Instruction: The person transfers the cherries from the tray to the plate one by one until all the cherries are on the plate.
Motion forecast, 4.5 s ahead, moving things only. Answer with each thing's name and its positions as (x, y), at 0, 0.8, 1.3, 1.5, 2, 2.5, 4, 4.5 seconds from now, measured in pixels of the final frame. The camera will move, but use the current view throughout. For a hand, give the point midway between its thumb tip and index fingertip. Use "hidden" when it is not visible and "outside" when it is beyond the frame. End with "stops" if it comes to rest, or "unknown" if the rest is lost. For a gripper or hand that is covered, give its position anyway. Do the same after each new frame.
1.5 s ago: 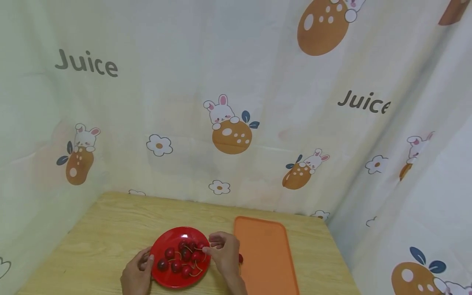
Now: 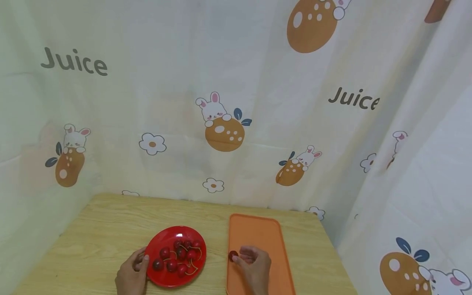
dark red cherry with stem: (233, 256) (233, 256) (233, 256) (233, 256) (233, 255) (234, 253) (225, 244) (218, 241)
right hand: (245, 249) (244, 261) (243, 262) (244, 262) (247, 260) (248, 256) (241, 249) (234, 246)

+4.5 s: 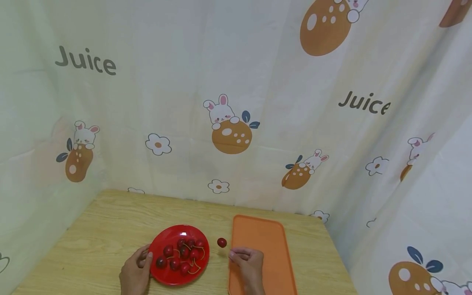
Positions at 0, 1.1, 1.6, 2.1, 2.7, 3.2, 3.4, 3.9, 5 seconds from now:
dark red cherry with stem: (222, 243) (208, 241) (207, 239) (200, 232) (193, 232) (185, 233) (182, 233) (177, 234) (173, 240)
right hand: (238, 248) (225, 245) (224, 243) (218, 236) (211, 235) (203, 234) (201, 234) (195, 234) (186, 239)

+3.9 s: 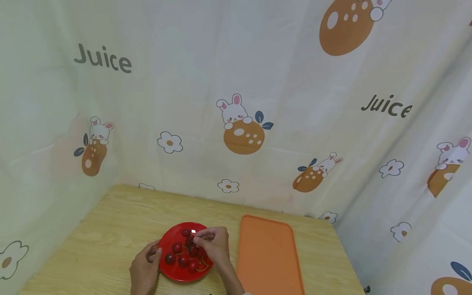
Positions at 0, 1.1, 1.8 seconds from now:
dark red cherry with stem: (186, 233) (182, 239) (181, 241)
right hand: (204, 234) (195, 238) (192, 241)

